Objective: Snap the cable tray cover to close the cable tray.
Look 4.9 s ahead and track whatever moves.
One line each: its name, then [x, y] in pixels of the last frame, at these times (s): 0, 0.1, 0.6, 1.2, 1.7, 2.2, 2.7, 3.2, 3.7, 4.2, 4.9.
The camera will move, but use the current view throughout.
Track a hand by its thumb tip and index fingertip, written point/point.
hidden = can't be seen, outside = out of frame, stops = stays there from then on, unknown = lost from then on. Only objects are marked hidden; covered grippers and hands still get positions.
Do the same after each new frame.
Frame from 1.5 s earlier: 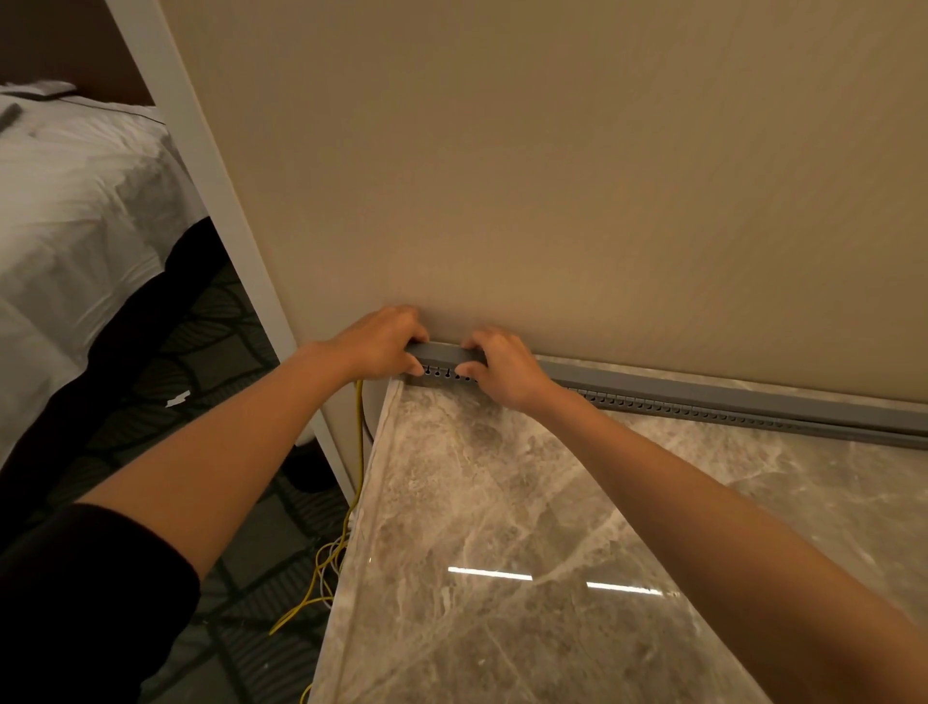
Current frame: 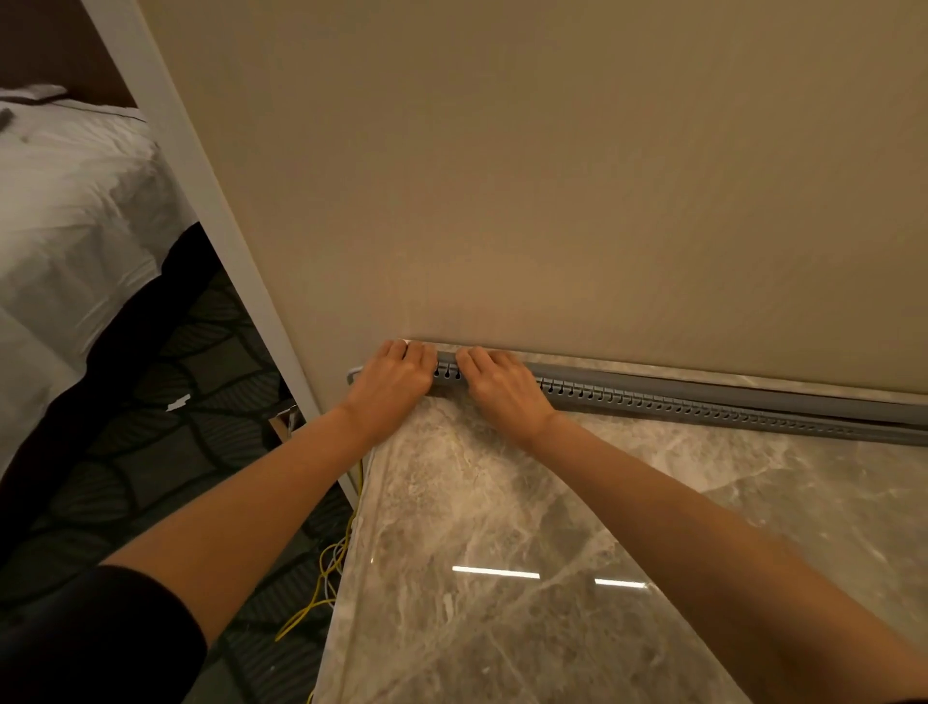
long gray cable tray cover: [652, 388] [653, 388] [673, 387] [673, 387] [678, 386] [677, 387] [685, 386] [707, 387] [755, 394] [833, 402] [851, 407]
left hand: [385, 412]/[403, 376] [388, 411]/[405, 375] [445, 371]/[438, 341] [445, 361]/[440, 347] [448, 355]/[443, 338] [456, 362]/[450, 340] [413, 408]/[424, 375] [413, 407]/[424, 366] [583, 385]/[595, 365] [855, 414]/[831, 398] outside
right hand: [489, 405]/[471, 367] [492, 406]/[472, 368] [484, 379]/[495, 354] [487, 372]/[492, 357] [489, 365]/[495, 353] [492, 360]/[491, 353] [493, 362]/[499, 352] [508, 372]/[502, 338] [680, 404]/[659, 359] [917, 430]/[899, 391] outside

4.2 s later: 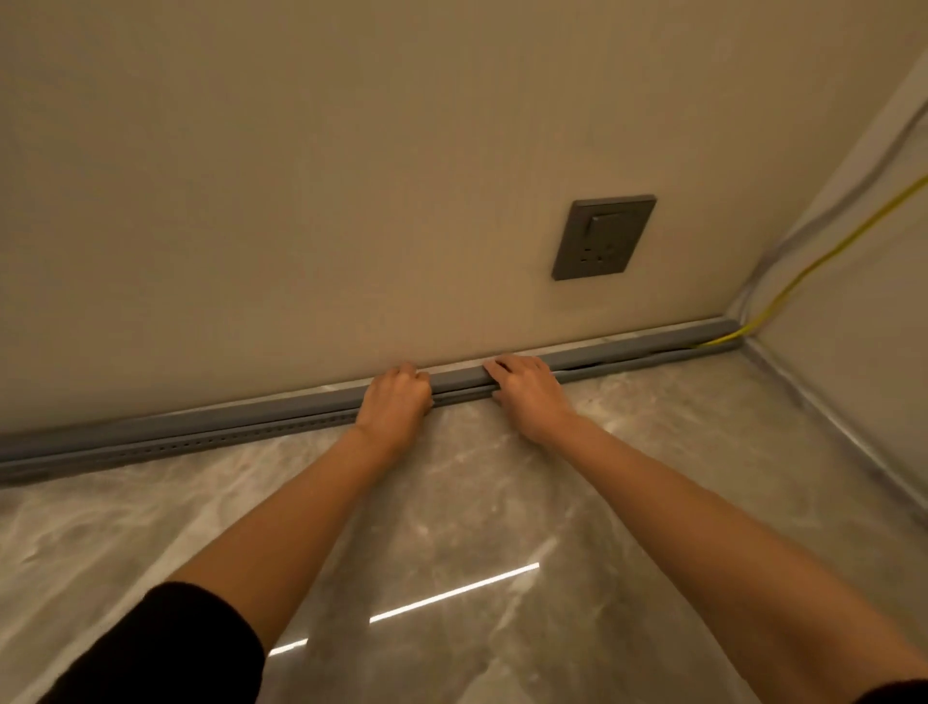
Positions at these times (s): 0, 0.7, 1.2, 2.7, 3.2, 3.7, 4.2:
long gray cable tray cover: [420, 385] [451, 383] [456, 383] [545, 363] stops
yellow cable: [815, 264] [815, 264] [815, 264] [834, 211] stops
left hand: [424, 393]/[416, 382] [542, 376]/[523, 353] [541, 366]/[536, 354] [691, 341]/[671, 331] [693, 350]/[676, 334] [705, 343]/[684, 335] [699, 342]/[684, 329]
right hand: [496, 388]/[485, 356] [582, 359]/[579, 345] [583, 366]/[580, 349] [746, 327]/[746, 341] [739, 325]/[723, 336] [744, 330]/[741, 344] [723, 341]/[715, 347]

